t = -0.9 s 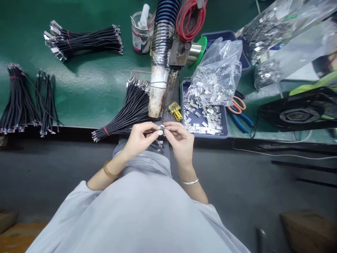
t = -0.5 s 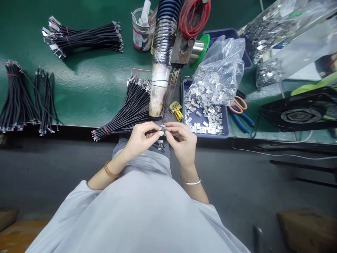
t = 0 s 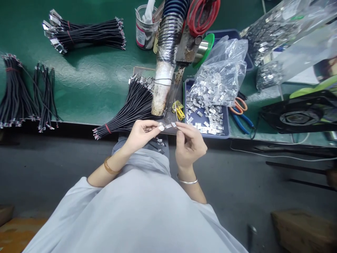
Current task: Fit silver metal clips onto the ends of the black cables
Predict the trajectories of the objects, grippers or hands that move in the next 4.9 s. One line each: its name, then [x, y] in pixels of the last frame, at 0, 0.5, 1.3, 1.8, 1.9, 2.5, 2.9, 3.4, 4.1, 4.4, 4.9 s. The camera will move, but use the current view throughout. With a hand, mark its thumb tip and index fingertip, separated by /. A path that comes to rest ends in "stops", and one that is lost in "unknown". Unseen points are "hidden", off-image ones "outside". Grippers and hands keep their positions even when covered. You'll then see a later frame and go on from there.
left hand: [167, 129]/[164, 130] [169, 125]/[165, 127] [164, 121]/[162, 126] [163, 123]/[164, 127] [164, 124]/[164, 127] [165, 125]/[165, 127] [166, 127]/[164, 132] [163, 135]/[164, 137] [164, 131]/[161, 134] [164, 128]/[162, 130] [163, 124]/[163, 127]
right hand: [175, 130]/[172, 129] [167, 131]/[167, 134] [169, 128]/[168, 133] [168, 126]/[168, 131] [168, 127]/[168, 131] [168, 128]/[167, 131] [169, 128]/[167, 130] [171, 126]/[172, 130] [173, 128]/[172, 131] [190, 128]/[190, 127] [168, 125]/[167, 128]

